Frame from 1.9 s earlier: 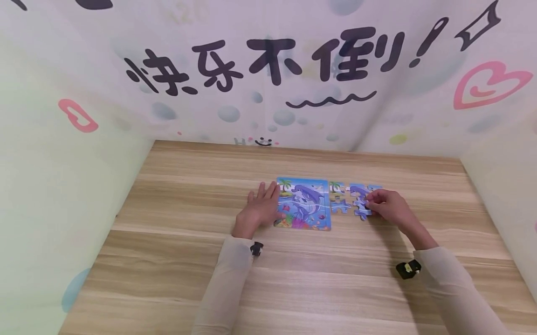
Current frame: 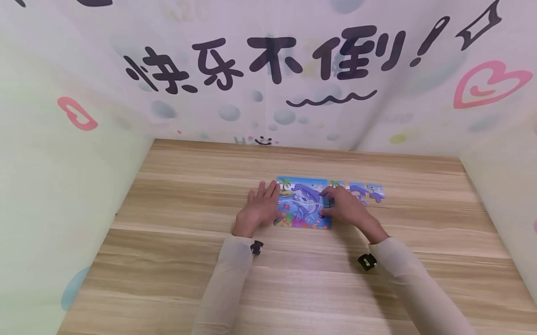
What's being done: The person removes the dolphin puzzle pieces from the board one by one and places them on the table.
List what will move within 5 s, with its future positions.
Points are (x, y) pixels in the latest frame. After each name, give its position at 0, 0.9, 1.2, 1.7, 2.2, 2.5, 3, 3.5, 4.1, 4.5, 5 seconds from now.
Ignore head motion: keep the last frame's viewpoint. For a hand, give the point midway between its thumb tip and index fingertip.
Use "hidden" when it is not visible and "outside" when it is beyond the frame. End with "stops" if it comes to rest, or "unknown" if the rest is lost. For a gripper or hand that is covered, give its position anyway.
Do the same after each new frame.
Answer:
blue puzzle edge piece with dolphin tail: (318, 203) (316, 202) (315, 202) (323, 201) (349, 202) (363, 204) (376, 207) stops
right hand: (319, 204) (320, 204) (319, 204) (328, 197) (354, 195) (367, 196) (380, 201) (384, 202) (385, 204) (377, 203) (347, 203)

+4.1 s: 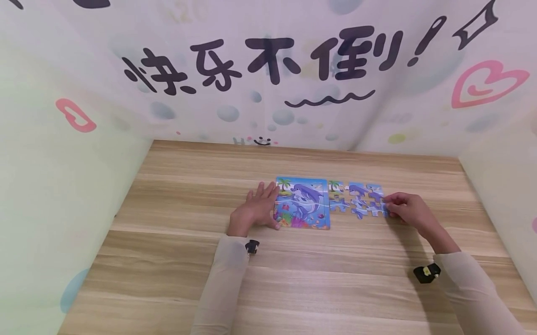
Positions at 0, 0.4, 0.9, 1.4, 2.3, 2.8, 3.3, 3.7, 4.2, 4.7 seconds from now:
puzzle corner piece with starfish and seaweed: (284, 219) (284, 219) (284, 219) (284, 219) (284, 219) (286, 215) (285, 214) (294, 209) (314, 212) (332, 223)
right hand: (384, 204) (376, 202) (346, 203) (323, 204) (292, 210) (292, 210) (291, 208) (301, 204) (320, 207) (338, 217)

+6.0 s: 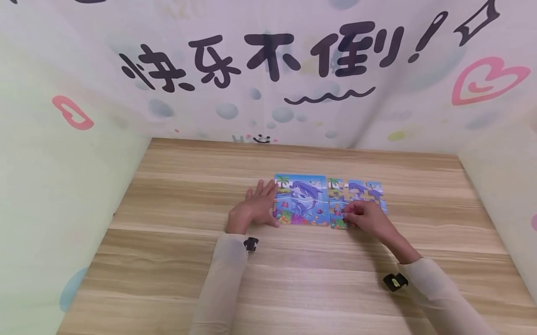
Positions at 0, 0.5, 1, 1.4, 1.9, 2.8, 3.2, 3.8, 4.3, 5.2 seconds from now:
puzzle edge piece with pink coral: (300, 218) (300, 218) (300, 218) (300, 218) (300, 218) (300, 215) (300, 214) (304, 214) (330, 215) (361, 222)
right hand: (344, 215) (342, 215) (340, 214) (322, 209) (305, 211) (305, 210) (305, 210) (312, 207) (338, 210) (367, 216)

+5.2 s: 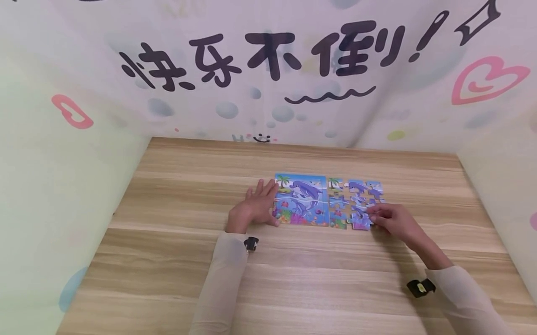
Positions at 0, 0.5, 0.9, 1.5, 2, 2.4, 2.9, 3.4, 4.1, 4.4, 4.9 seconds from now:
right hand: (367, 215) (368, 216) (368, 216) (368, 216) (367, 220) (366, 220) (353, 213) (329, 212) (317, 212) (318, 211) (326, 209)

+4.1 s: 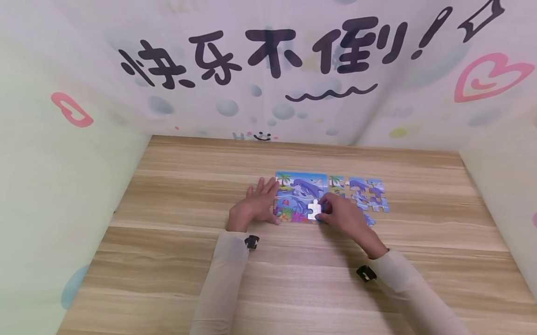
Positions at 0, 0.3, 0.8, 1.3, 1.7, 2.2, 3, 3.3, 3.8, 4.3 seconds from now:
blue puzzle corner piece with red fish: (315, 210) (314, 211) (320, 212) (347, 213) (364, 216) (377, 221) (384, 222) stops
right hand: (318, 211) (319, 209) (326, 207) (350, 210) (368, 213) (380, 217) (387, 218) (386, 218) (385, 214) (369, 191)

